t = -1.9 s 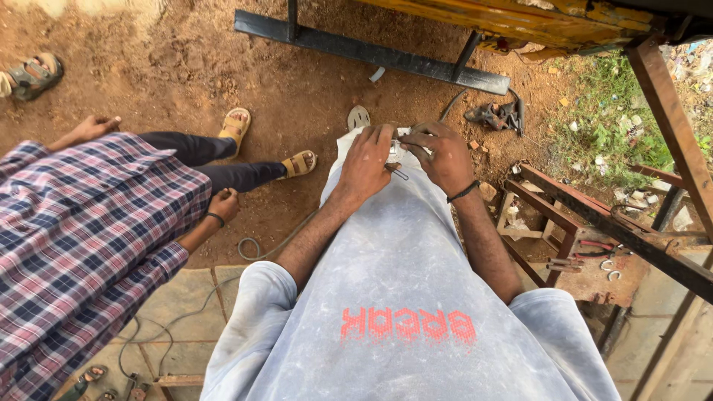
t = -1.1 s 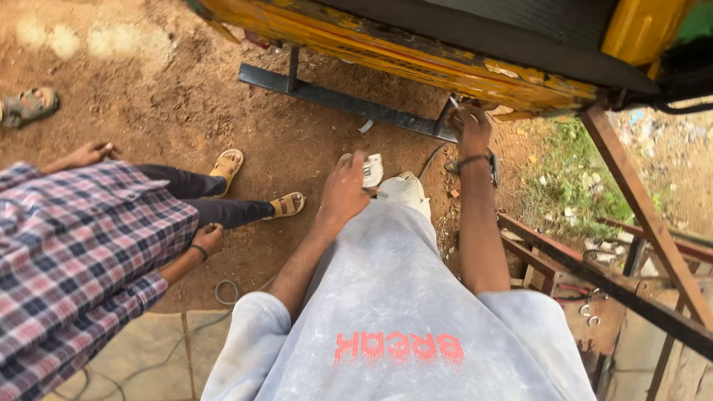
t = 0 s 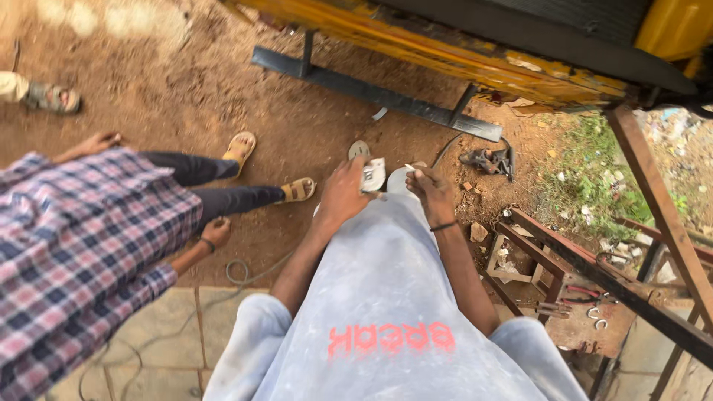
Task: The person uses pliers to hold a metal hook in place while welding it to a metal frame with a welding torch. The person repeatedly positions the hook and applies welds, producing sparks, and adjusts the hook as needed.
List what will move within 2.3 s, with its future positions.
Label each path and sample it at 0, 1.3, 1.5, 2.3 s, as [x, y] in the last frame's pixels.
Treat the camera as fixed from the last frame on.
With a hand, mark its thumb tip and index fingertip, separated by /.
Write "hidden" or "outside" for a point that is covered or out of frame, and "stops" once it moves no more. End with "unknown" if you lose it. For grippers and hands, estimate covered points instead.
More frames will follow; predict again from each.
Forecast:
silver tape measure: [373, 175] [386, 172] [383, 171] [363, 127]
white chalk piece: [410, 168] [395, 154] [392, 151] hidden
left hand: [380, 195]/[368, 161] [391, 185]/[384, 152] [389, 182]/[382, 145] [362, 141]/[361, 132]
right hand: [415, 167]/[412, 159] [394, 168]/[394, 162] [391, 166]/[391, 158] [539, 150]/[542, 141]

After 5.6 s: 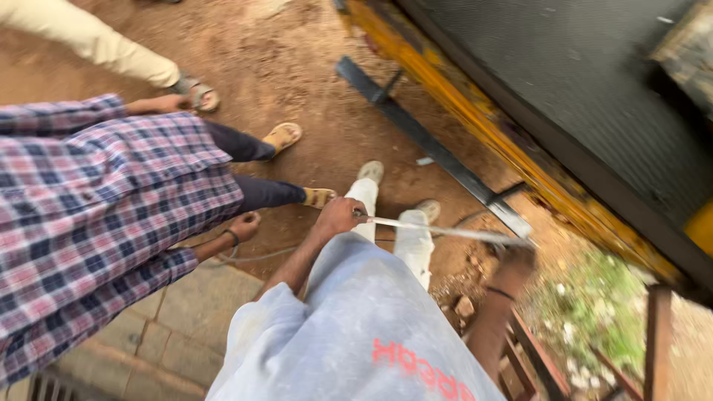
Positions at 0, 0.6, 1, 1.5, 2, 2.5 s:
silver tape measure: [358, 213] [330, 185] [330, 210] [336, 249] [331, 284] [332, 278]
left hand: [376, 215]/[372, 211] [354, 180]/[347, 170] [345, 205]/[340, 200] [354, 245]/[348, 240] [345, 274]/[339, 267] [344, 271]/[342, 265]
right hand: [537, 233]/[528, 223] [432, 176]/[439, 150] [475, 210]/[482, 193] outside/[436, 400] outside outside

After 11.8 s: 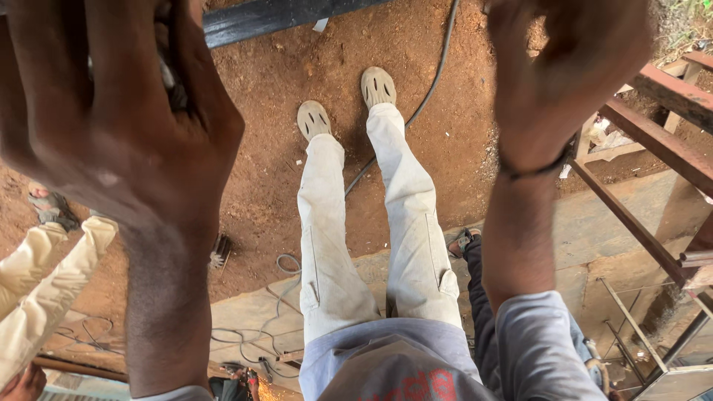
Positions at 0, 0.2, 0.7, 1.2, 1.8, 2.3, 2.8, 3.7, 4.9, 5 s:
silver tape measure: [169, 76] [275, 149] [337, 186] [369, 206] [373, 212] [365, 209] [366, 203] stops
left hand: [170, 35]/outside [303, 122]/[258, 97] [398, 224]/[391, 178] [376, 235]/[361, 189] [376, 239]/[358, 199] [373, 231]/[354, 195] [374, 225]/[354, 186] stops

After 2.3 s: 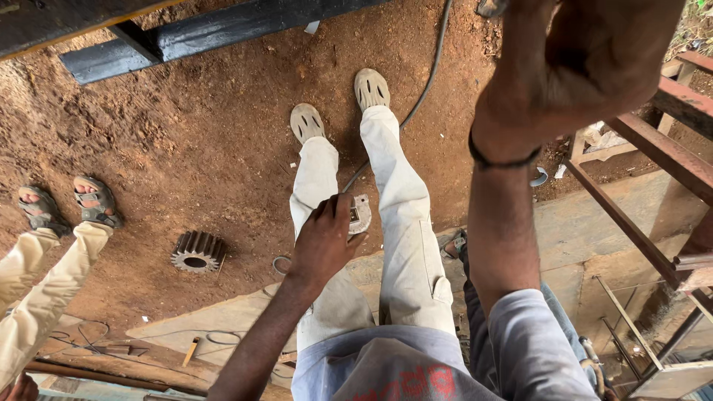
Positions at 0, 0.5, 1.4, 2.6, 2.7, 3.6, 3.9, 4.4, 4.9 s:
silver tape measure: [358, 214] [359, 209] [355, 207] [359, 205] [357, 205] [344, 188] [286, 150] outside outside
white chalk piece: hidden hidden hidden outside outside [408, 93] [382, 112] outside hidden
left hand: [366, 237]/[346, 200] [367, 231]/[346, 192] [364, 228]/[340, 187] [367, 226]/[345, 187] [366, 226]/[343, 187] [360, 206]/[335, 164] [317, 175]/[255, 138] [178, 22]/outside [164, 25]/outside

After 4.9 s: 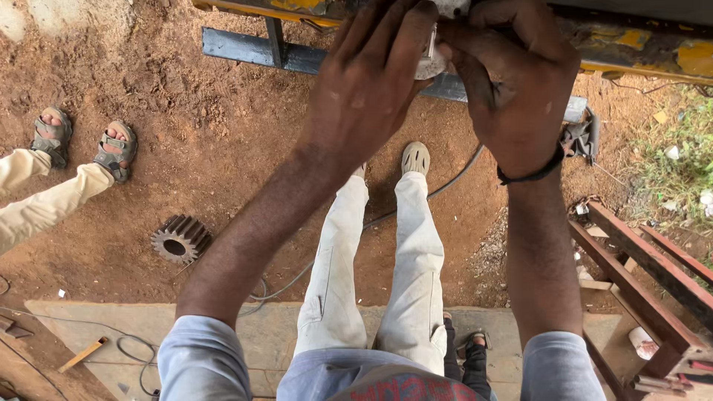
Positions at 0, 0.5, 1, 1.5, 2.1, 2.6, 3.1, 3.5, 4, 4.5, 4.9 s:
red-handled pliers: hidden hidden hidden hidden outside [645, 360] [558, 332] [492, 294] [513, 306] [490, 299] [492, 304]
small metal hook: hidden hidden hidden hidden hidden hidden [587, 306] [520, 263] [542, 271] [517, 255] [518, 261]
left hand: [419, 63]/[421, 3] [409, 63]/[428, 3] [381, 156]/[353, 110] [347, 270]/[353, 228] [467, 303]/[485, 266] [491, 320]/[503, 284] [555, 336]/[543, 322] [506, 307]/[497, 303] [517, 331]/[520, 314] [486, 325]/[477, 322] [496, 330]/[498, 320]
right hand: [442, 48]/[447, 30] [438, 182]/[441, 169] [434, 230]/[441, 215] [466, 335]/[468, 331] outside unknown

